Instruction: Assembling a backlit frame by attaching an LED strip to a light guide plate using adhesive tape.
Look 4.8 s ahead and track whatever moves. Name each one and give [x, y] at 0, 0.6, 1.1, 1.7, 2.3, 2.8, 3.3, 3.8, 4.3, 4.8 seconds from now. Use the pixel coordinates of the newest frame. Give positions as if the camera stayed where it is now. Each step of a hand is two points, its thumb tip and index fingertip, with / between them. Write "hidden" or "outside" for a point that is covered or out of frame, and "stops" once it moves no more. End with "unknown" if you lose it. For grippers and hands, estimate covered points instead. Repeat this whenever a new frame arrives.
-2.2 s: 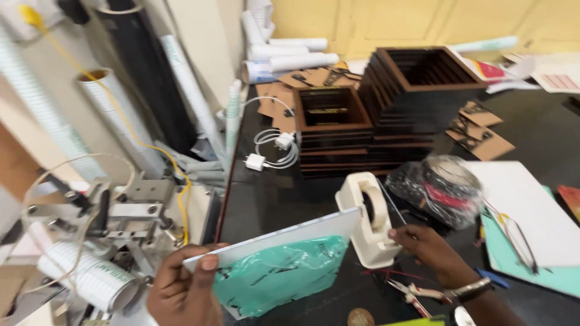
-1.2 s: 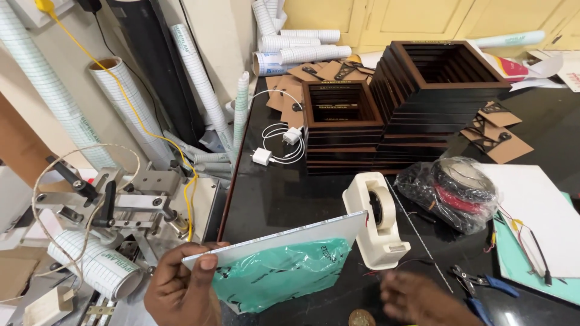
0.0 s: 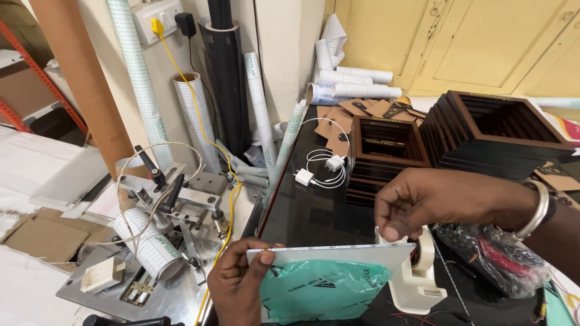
piece of clear tape: [382, 241] [377, 243] [374, 244] [373, 245] [374, 244] [372, 244] [370, 246] hidden hidden hidden
left hand: [269, 252]/[265, 246] [267, 254]/[264, 248] [268, 255]/[265, 249] [266, 257]/[263, 250] [265, 257]/[263, 251] [264, 254]/[261, 249] [267, 256]/[263, 250] [263, 256]/[259, 249] [262, 257]/[257, 250] [258, 261]/[256, 257]
right hand: [387, 237]/[389, 239] [383, 243]/[382, 245] [382, 245]/[381, 245] [379, 248]/[379, 247] [391, 247]/[373, 212] [385, 258]/[378, 247] [384, 259]/[378, 248] [381, 263]/[379, 254] [369, 270]/[363, 247] [385, 266]/[383, 256]

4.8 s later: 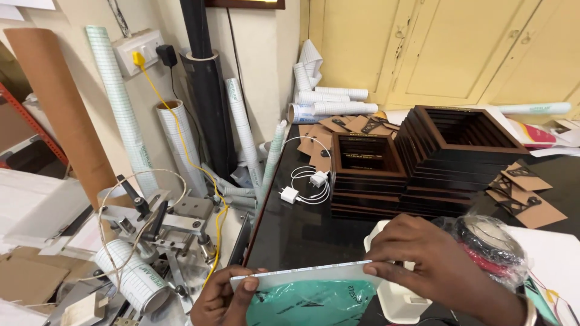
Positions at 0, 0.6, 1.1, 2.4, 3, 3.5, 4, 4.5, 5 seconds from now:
light guide plate with green film and LED strip: [310, 301] [311, 304] [312, 296] [304, 296] [311, 306] [306, 315] [302, 313] [309, 321] [307, 318]
piece of clear tape: hidden hidden hidden hidden hidden [309, 272] [235, 282] [235, 288] [235, 290]
left hand: [250, 278]/[248, 274] [250, 281]/[249, 276] [251, 273]/[247, 270] [243, 276]/[242, 278] [251, 277]/[250, 268] [249, 282]/[253, 274] [247, 282]/[248, 273] [247, 292]/[242, 279] [247, 294]/[237, 280]
right hand: [370, 271]/[369, 262] [378, 269]/[374, 259] [427, 288]/[426, 291] [419, 325]/outside [519, 250]/[503, 251] [312, 258]/[312, 253] [239, 279]/[243, 279] [244, 288]/[248, 289] [243, 285]/[244, 289]

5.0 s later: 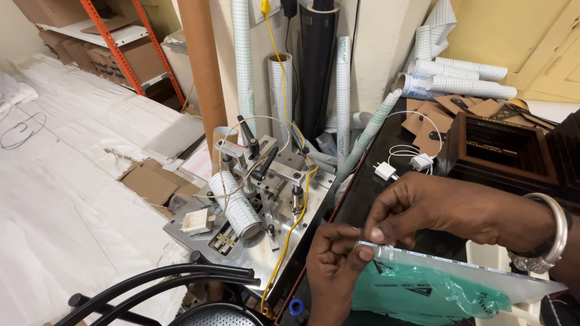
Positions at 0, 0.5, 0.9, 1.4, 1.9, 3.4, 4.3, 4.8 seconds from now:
piece of clear tape: [364, 239] [364, 239] [364, 242] [365, 236] [372, 234] [375, 241] [376, 238] hidden
left hand: [366, 248]/[352, 232] [367, 249]/[350, 230] [366, 249]/[348, 230] [365, 250]/[354, 239] [366, 248]/[355, 239] [373, 244]/[368, 234] [362, 240]/[364, 233] [360, 245]/[354, 235]
right hand: [378, 237]/[370, 241] [375, 238]/[370, 243] [369, 243]/[370, 244] [374, 234]/[372, 212] [395, 253]/[390, 240] [397, 265]/[392, 248] [393, 255]/[393, 247] [389, 255]/[389, 248]

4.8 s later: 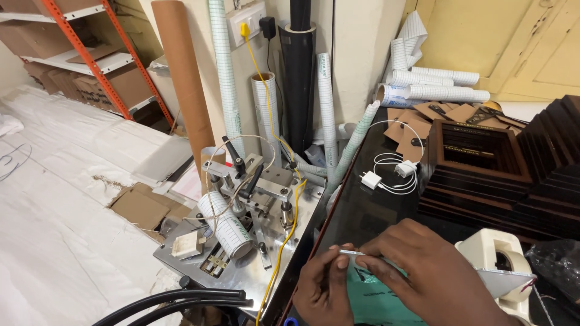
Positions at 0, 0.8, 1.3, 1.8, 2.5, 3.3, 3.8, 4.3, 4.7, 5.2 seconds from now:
light guide plate with green film and LED strip: [399, 301] [394, 302] [405, 304] [407, 304] [417, 304] [442, 312] [433, 298] [432, 298] [442, 300] [441, 299]
left hand: [341, 259]/[335, 250] [328, 259]/[330, 255] [346, 254]/[344, 250] [344, 253]/[345, 251] [346, 257]/[347, 251] [460, 269]/[443, 254] [513, 276]/[505, 257] [513, 277]/[505, 269] [524, 285]/[517, 280] [529, 288]/[518, 281]
right hand: [366, 267]/[367, 260] [365, 273]/[369, 267] [363, 273]/[362, 253] [361, 265]/[362, 257] outside outside outside outside [578, 293]/[568, 297] [564, 276]/[547, 276]

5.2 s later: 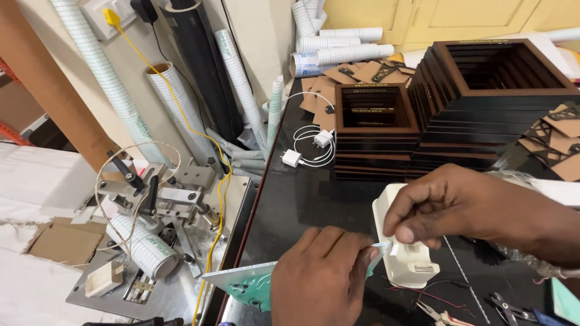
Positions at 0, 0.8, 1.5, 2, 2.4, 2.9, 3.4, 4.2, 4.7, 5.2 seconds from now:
light guide plate with green film and LED strip: [295, 288] [291, 294] [295, 294] [294, 293] [290, 293] [288, 291] [285, 288] [283, 287] stops
piece of clear tape: [390, 246] [380, 249] [380, 247] [379, 249] [375, 250] [371, 250] [372, 250] [368, 252] [368, 252] [369, 247]
left hand: [370, 254]/[362, 249] [370, 271]/[371, 246] [373, 272]/[370, 250] [372, 264]/[363, 256] [368, 265]/[359, 254] [364, 267]/[356, 258] stops
right hand: [399, 234]/[392, 234] [382, 245]/[374, 246] [382, 243]/[370, 242] [393, 238]/[375, 226] [394, 245]/[380, 227] [398, 243]/[395, 229] [402, 266]/[400, 254] [397, 279]/[397, 259] [389, 288]/[388, 267] [388, 272]/[391, 245]

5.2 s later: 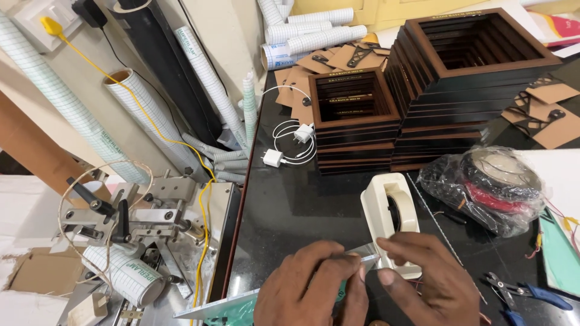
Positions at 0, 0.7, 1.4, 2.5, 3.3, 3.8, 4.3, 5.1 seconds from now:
light guide plate with green film and LED strip: [276, 310] [309, 297] [320, 291] [313, 294] [302, 304] [298, 309] [298, 304] [282, 311]
piece of clear tape: [364, 254] [357, 261] [359, 261] [361, 260] [365, 265] hidden hidden hidden
left hand: [360, 278]/[350, 267] [350, 276]/[342, 271] [347, 269]/[339, 264] [355, 278]/[346, 267] [360, 276]/[351, 264] [354, 278]/[349, 266] [353, 273]/[345, 265] [366, 275]/[351, 266]
right hand: [387, 272]/[387, 243] [377, 271]/[374, 249] [387, 265]/[383, 254] [377, 260]/[378, 253] [378, 275]/[367, 256] [382, 266]/[370, 266] [378, 278]/[379, 266] [377, 273]/[371, 261]

